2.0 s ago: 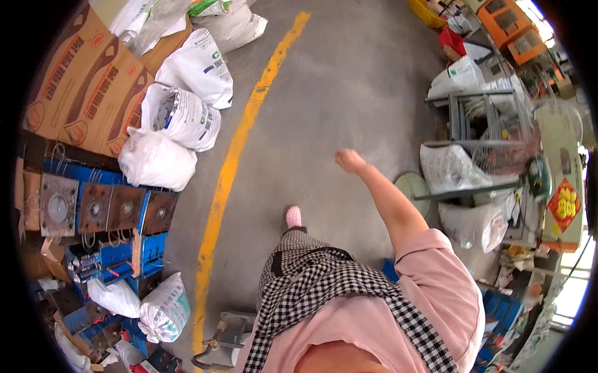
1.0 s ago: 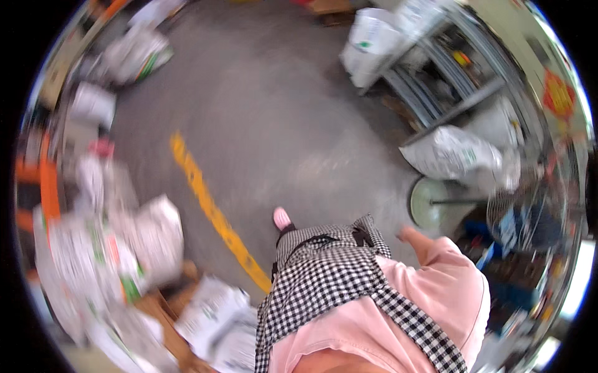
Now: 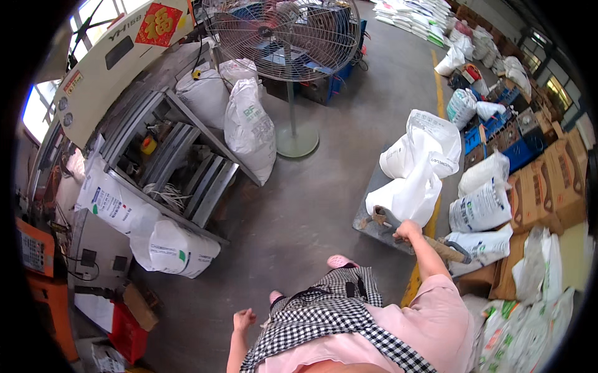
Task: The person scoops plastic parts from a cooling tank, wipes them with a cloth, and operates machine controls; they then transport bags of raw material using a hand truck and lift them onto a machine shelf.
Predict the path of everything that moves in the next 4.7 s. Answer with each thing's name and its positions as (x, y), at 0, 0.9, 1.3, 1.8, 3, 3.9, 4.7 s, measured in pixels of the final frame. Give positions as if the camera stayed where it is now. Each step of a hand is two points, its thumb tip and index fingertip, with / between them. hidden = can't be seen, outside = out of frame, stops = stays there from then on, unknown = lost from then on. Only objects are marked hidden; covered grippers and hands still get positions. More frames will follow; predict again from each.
gray platform hand truck: (383, 214) (262, 334) (217, 359) (182, 372) (197, 364) outside outside
left hand: (251, 310)/(252, 312) (192, 322)/(193, 322) (157, 328)/(158, 329) (149, 342)/(150, 341) (154, 310)/(154, 307) (222, 305)/(230, 303) (282, 342)/(296, 359)
right hand: (396, 236)/(403, 237) (263, 318)/(271, 318) (219, 341)/(230, 344) (185, 363)/(196, 369) outside (223, 345)/(230, 349) (215, 344)/(208, 352)

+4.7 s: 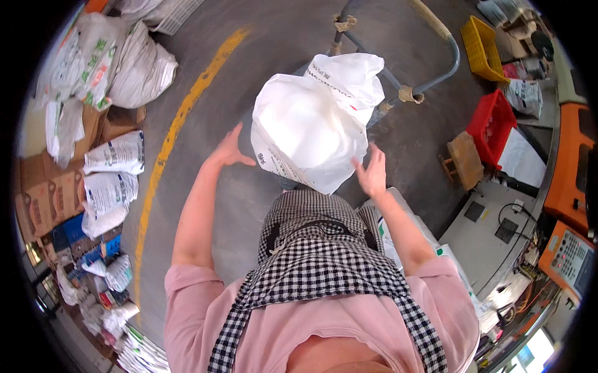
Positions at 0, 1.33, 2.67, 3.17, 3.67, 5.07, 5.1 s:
full white sack with black lettering: (308, 133) (302, 136) (299, 139) (287, 136) (281, 142) (319, 315) (324, 324)
left hand: (252, 158)/(241, 123) (283, 122)/(283, 110) (291, 126)/(299, 117) (301, 117)/(304, 107) (281, 135)/(275, 136) (256, 315)/(265, 320) (260, 324)/(270, 330)
right hand: (353, 162)/(372, 145) (301, 117)/(298, 109) (293, 121)/(304, 120) (303, 179)/(295, 180) (305, 177)/(297, 168) (332, 332)/(329, 315) (337, 339)/(334, 322)

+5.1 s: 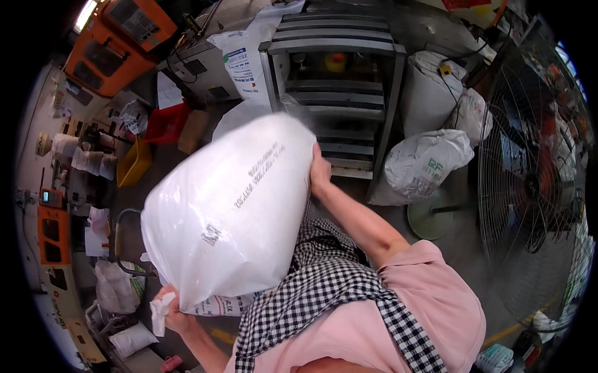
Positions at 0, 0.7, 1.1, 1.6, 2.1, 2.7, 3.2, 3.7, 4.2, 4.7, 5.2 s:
full white sack with black lettering: (229, 214) (234, 104) (258, 47) outside outside outside outside outside outside outside outside
left hand: (177, 297)/(170, 290) (153, 85)/(140, 80) (185, 1)/outside outside outside outside outside outside outside outside (224, 100)/(221, 107)
right hand: (314, 145)/(312, 159) (330, 93)/(330, 119) (359, 58)/(354, 82) (380, 8)/(368, 18) outside outside outside outside outside outside outside

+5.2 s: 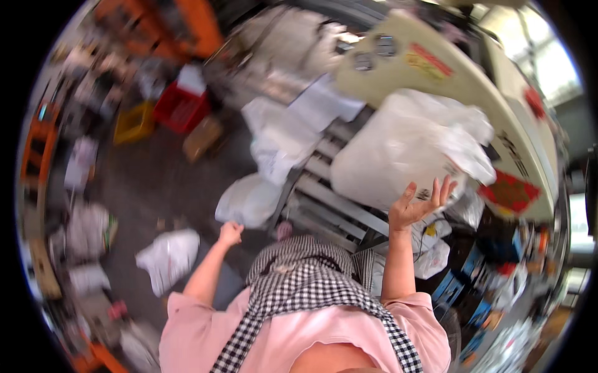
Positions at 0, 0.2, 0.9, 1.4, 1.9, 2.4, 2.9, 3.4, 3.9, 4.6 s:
partly filled white sack with red stripe: (170, 258) (170, 258) (170, 258) (170, 258) (170, 258) (172, 257) (166, 251) (182, 216) (237, 201) (248, 200)
left hand: (242, 226)/(238, 233) (228, 260)/(228, 267) (240, 285)/(239, 289) (223, 315)/(225, 317) (170, 301)/(181, 302) (173, 282)/(176, 283) (162, 266)/(165, 268) (158, 229)/(160, 230) (213, 196)/(213, 196) (160, 220)/(158, 222)
right hand: (415, 184)/(438, 179) (333, 185)/(338, 174) (274, 210)/(272, 206) (214, 254)/(214, 247) (169, 247)/(179, 247) (171, 257)/(177, 256) (170, 241)/(177, 246) (194, 235)/(195, 243) (252, 215)/(249, 222) (259, 227)/(263, 223)

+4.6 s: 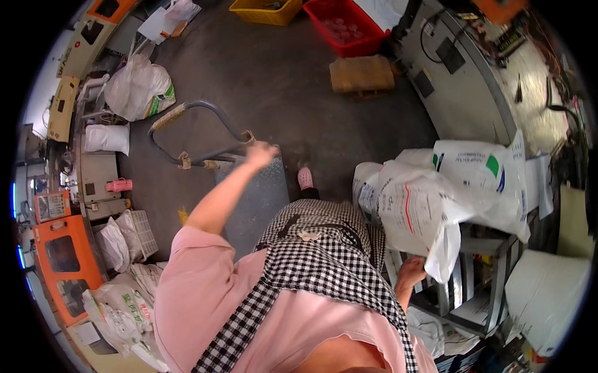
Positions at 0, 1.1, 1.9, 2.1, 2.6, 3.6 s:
gray platform hand truck: (252, 194) (210, 176) (225, 203) (218, 233) hidden hidden
left hand: (274, 147)/(264, 146) (208, 113)/(205, 117) (234, 210)/(233, 213) (224, 239)/(219, 244) (210, 109)/(211, 113) (170, 34)/(169, 36)
right hand: (417, 256)/(419, 250) (417, 140)/(419, 141) (305, 70)/(309, 71) (321, 86)/(324, 86) (276, 53)/(280, 53) (254, 14)/(257, 14)

